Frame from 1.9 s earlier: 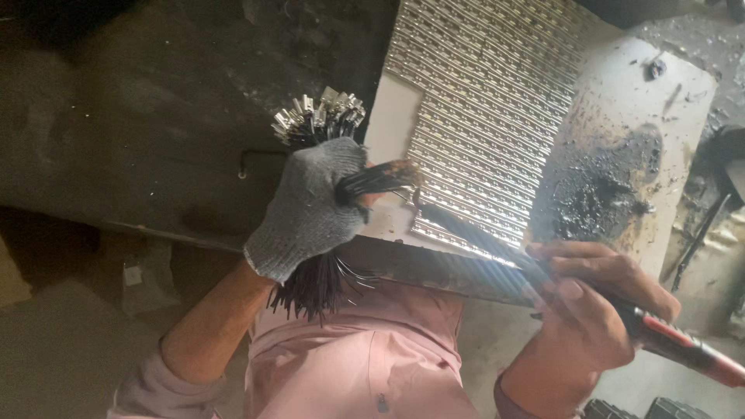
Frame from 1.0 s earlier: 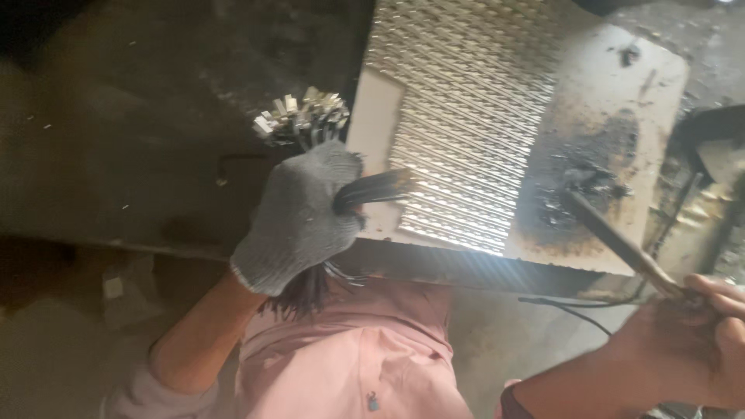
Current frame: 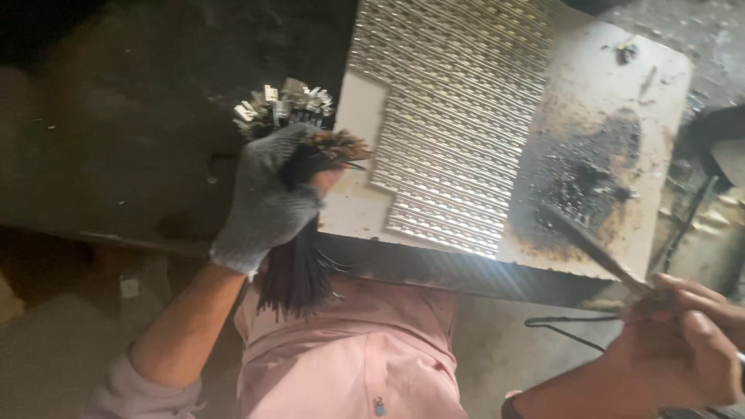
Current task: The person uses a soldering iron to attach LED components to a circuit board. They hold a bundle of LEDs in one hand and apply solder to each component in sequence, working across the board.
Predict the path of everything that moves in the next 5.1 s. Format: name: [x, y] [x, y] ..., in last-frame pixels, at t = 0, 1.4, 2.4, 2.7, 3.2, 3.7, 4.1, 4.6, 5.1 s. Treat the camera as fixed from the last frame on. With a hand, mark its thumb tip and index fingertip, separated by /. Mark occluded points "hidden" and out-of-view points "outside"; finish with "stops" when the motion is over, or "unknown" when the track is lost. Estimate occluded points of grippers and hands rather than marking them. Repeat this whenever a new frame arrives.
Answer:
bundle of black wires with metal terminals: [291, 192] [293, 192] [298, 191] [302, 192] [309, 194] [299, 192] [218, 146] [299, 182] [306, 182]
red and black soldering iron: [673, 310] [735, 322] [630, 298] [558, 268] [510, 287] [715, 305] [699, 316] [609, 277] [545, 232]
left hand: [341, 168]/[344, 148] [338, 177]/[334, 171] [349, 168]/[348, 160] [354, 176]/[355, 169] [364, 188]/[354, 179] [347, 189]/[345, 174] [242, 123]/[240, 122] [359, 158]/[353, 148] [372, 168]/[353, 163]
right hand: [696, 322]/[683, 305] outside/[731, 317] [645, 301]/[642, 306] [539, 243]/[553, 250] [492, 269]/[493, 253] [727, 313]/[708, 298] [709, 310]/[696, 299] [622, 283]/[614, 284] [545, 221]/[538, 207]

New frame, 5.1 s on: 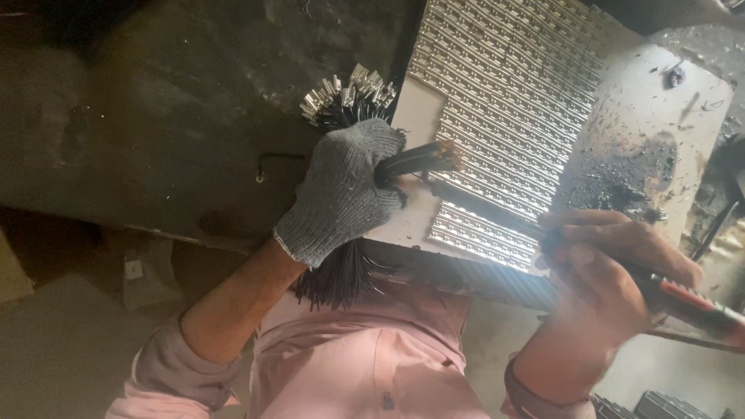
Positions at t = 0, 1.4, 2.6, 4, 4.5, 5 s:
bundle of black wires with metal terminals: [346, 184] [343, 188] [361, 191] [325, 167] [333, 177] [336, 176]
red and black soldering iron: [588, 254] [717, 328] [601, 255] [727, 323] [673, 289] [593, 237]
left hand: [413, 174]/[395, 167] [388, 166]/[387, 161] [423, 182]/[416, 176] [366, 138]/[369, 132] [374, 146]/[391, 128] [396, 151]/[390, 143]
right hand: [590, 243]/[582, 228] [734, 346]/[718, 337] [611, 255]/[602, 251] [721, 310]/[705, 298] [685, 300]/[692, 296] [577, 222]/[581, 222]

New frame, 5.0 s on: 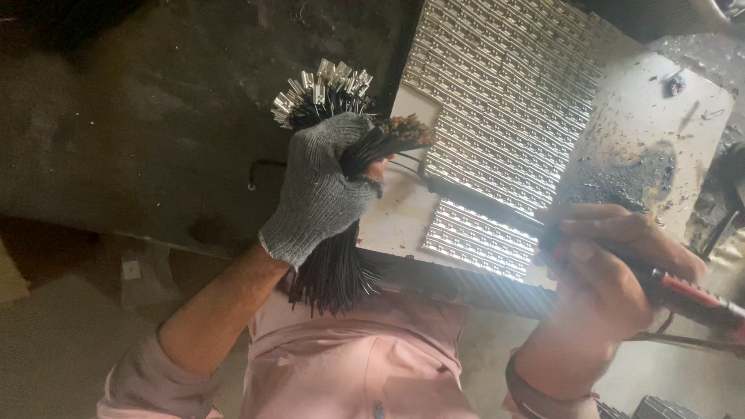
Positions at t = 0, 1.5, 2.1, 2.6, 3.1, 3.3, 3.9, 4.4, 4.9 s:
bundle of black wires with metal terminals: [331, 183] [316, 174] [321, 175] [338, 175] [345, 183] [350, 184] [351, 186] [321, 177] [306, 182]
red and black soldering iron: [588, 250] [712, 332] [731, 333] [732, 314] [596, 272] [591, 261] [687, 282] outside outside
left hand: [391, 158]/[385, 150] [357, 127]/[354, 134] [367, 148]/[366, 144] [386, 152]/[400, 138] [408, 167]/[398, 162] [419, 170]/[404, 161] [406, 183]/[411, 160] [378, 160]/[372, 141] [358, 162]/[344, 157]
right hand: [572, 233]/[575, 234] [710, 313]/[698, 304] [723, 314]/[723, 301] [740, 319]/[723, 312] [600, 267]/[600, 251] [585, 257]/[583, 250] [706, 301]/[687, 283] outside outside

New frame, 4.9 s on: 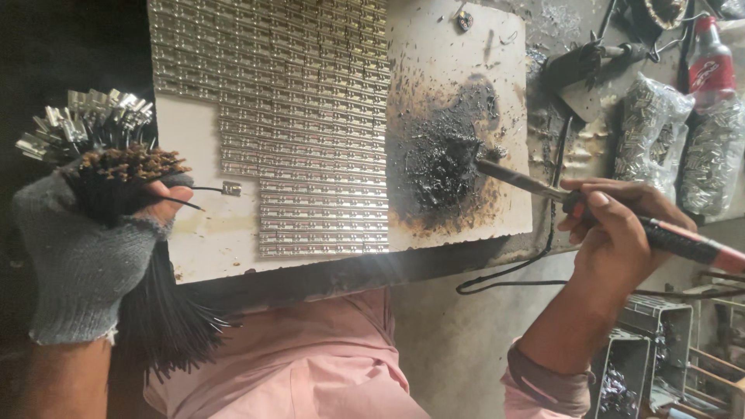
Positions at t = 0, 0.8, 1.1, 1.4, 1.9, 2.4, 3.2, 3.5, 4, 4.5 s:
bundle of black wires with metal terminals: [122, 230] [126, 227] [130, 228] [125, 229] [122, 231] [128, 227] [125, 226] [125, 226] [86, 228] [111, 221]
red and black soldering iron: [608, 212] [610, 196] [610, 202] [612, 203] [609, 209] [611, 209] [608, 203] [606, 202] [606, 201] [592, 185]
left hand: [184, 188]/[162, 188] [185, 185]/[164, 188] [184, 184]/[169, 188] [183, 185]/[168, 183] [182, 188]/[165, 185] [183, 185]/[168, 184] [181, 187]/[165, 184] [178, 184]/[166, 177] [104, 176]/[112, 166] [140, 161]/[145, 141]
right hand: [603, 201]/[591, 200] [603, 184]/[588, 184] [610, 188]/[599, 189] [609, 194]/[600, 193] [604, 203]/[597, 195] [616, 200]/[604, 200] [610, 195]/[601, 195] [609, 194]/[599, 197] [611, 194]/[600, 197] [587, 193]/[577, 196]

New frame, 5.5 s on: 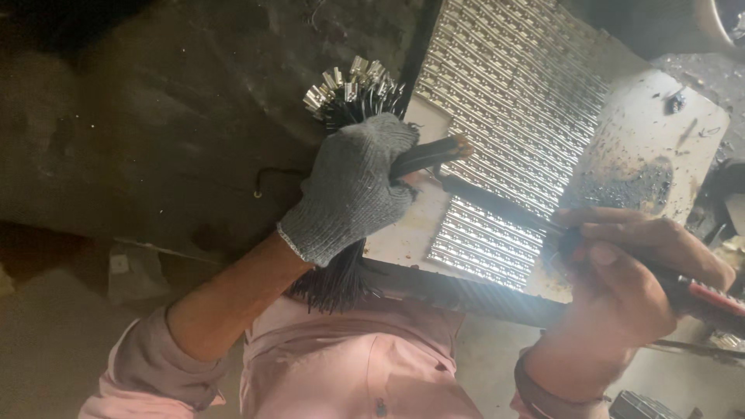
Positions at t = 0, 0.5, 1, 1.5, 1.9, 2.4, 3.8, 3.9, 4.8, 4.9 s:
bundle of black wires with metal terminals: [354, 183] [350, 183] [296, 168] [342, 201] [341, 193] [343, 191] [363, 187] [363, 185] [337, 182] [284, 154]
red and black soldering iron: [600, 250] [605, 243] [727, 359] [723, 335] [638, 297] [623, 281] [601, 253] [599, 253] [730, 359] [727, 365]
left hand: [414, 175]/[410, 161] [408, 175]/[405, 158] [336, 142]/[354, 126] [397, 163]/[407, 147] [405, 162]/[403, 158] [400, 176]/[413, 164] [426, 176]/[424, 162] [428, 175]/[422, 162] [369, 151]/[395, 134] [331, 132]/[346, 115]
right hand: [613, 247]/[600, 237] [609, 256]/[612, 243] [742, 360]/[727, 349] [735, 345]/[718, 332] [657, 305]/[647, 306] [633, 279]/[633, 275] [600, 247]/[607, 246] [608, 242]/[602, 244] [744, 369]/[730, 358] [735, 363]/[719, 355]

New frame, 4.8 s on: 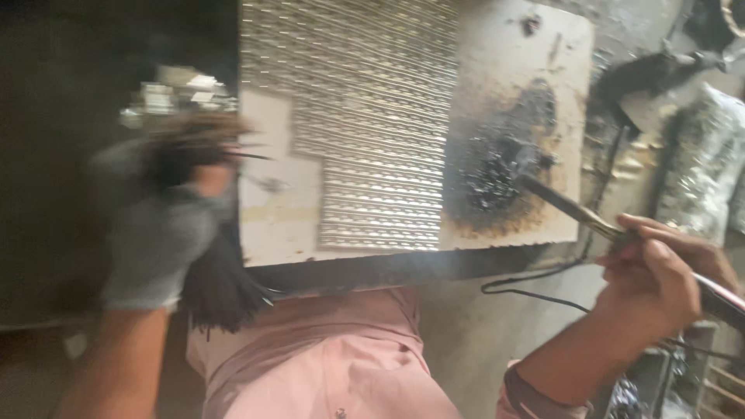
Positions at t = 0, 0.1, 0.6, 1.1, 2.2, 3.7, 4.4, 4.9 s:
bundle of black wires with metal terminals: [186, 198] [125, 185] [204, 193] [229, 187] [183, 189] [264, 180] [243, 187] [84, 199]
red and black soldering iron: [652, 253] [648, 260] [649, 234] [490, 185] [657, 252] [482, 196] [629, 218] [634, 247]
left hand: [215, 156]/[234, 131] [175, 147]/[186, 126] [246, 146]/[256, 128] [286, 138]/[275, 140] [197, 137]/[222, 138] [328, 152]/[312, 126] [302, 139]/[296, 138] [133, 150]/[135, 142]
right hand: [665, 258]/[653, 251] [653, 255]/[641, 253] [661, 235]/[646, 232] [485, 182]/[484, 184] [668, 248]/[659, 239] [477, 189]/[473, 175] [650, 214]/[640, 217] [637, 244]/[625, 237]

